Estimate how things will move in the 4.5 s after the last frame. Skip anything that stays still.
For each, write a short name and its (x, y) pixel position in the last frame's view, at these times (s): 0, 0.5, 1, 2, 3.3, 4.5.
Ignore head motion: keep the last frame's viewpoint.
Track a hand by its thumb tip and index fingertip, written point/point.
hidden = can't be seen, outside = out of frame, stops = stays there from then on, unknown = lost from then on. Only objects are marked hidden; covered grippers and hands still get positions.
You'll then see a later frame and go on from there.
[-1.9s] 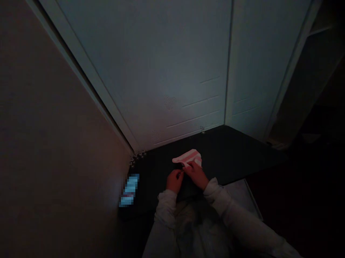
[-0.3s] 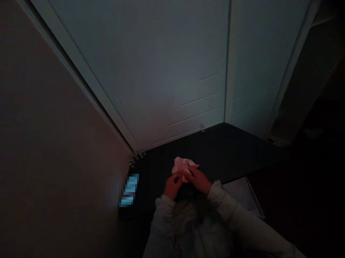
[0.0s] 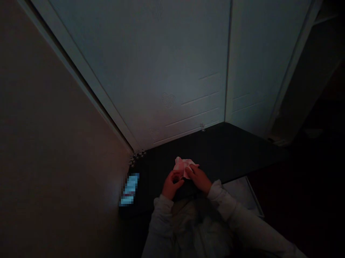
left hand: (184, 181)/(181, 173) (182, 180)/(179, 174) (183, 181)/(179, 177) (179, 178)/(177, 175) (174, 175)/(175, 173) (174, 175)/(175, 173)
right hand: (187, 169)/(187, 174) (185, 172)/(187, 171) (183, 176)/(184, 168) (184, 176)/(183, 166) (186, 172)/(186, 176) (185, 174)/(184, 177)

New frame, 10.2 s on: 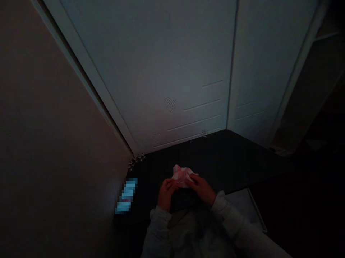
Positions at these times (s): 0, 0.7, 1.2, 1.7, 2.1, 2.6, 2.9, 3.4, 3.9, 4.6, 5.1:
left hand: (176, 183)/(174, 180) (174, 182)/(174, 178) (174, 183)/(176, 179) (175, 184)/(178, 180) (177, 184)/(180, 183) (178, 185)/(178, 187) (178, 185)/(178, 186) (177, 184)/(176, 183) (177, 185)/(177, 181) (178, 186)/(179, 185) (178, 185)/(178, 185)
right hand: (187, 181)/(185, 181) (190, 179)/(186, 178) (191, 178)/(187, 176) (188, 185)/(183, 184) (187, 194)/(178, 188) (188, 195)/(178, 186) (189, 195)/(180, 187) (187, 188)/(185, 189) (187, 190)/(182, 179) (188, 193)/(180, 183) (188, 193)/(181, 186)

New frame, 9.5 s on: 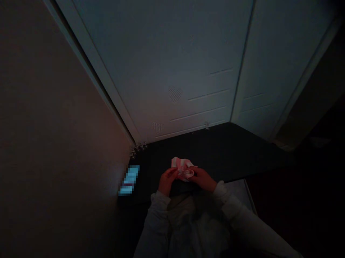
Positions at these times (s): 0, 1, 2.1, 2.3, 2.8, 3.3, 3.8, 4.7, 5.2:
left hand: (178, 172)/(178, 168) (177, 171)/(178, 168) (177, 170)/(179, 168) (177, 171)/(179, 169) (178, 172)/(179, 169) (178, 173)/(178, 171) (177, 173)/(176, 170) (179, 167)/(179, 164) (172, 168)/(171, 164)
right hand: (187, 177)/(183, 171) (188, 177)/(182, 172) (186, 177)/(180, 172) (186, 178)/(180, 173) (186, 178)/(179, 173) (189, 176)/(186, 175) (194, 166)/(190, 164) (184, 165)/(182, 161) (181, 169)/(179, 164)

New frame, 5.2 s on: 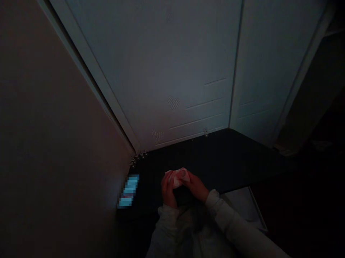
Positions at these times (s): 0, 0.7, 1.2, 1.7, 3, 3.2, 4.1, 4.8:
left hand: (172, 178)/(172, 173) (178, 180)/(178, 177) (178, 180)/(177, 176) (173, 178)/(173, 175) stops
right hand: (182, 179)/(179, 174) (180, 181)/(176, 177) (180, 185)/(176, 182) (179, 185)/(176, 181) (183, 181)/(179, 178) (184, 181)/(179, 179) (182, 182)/(179, 182) (181, 184)/(179, 184)

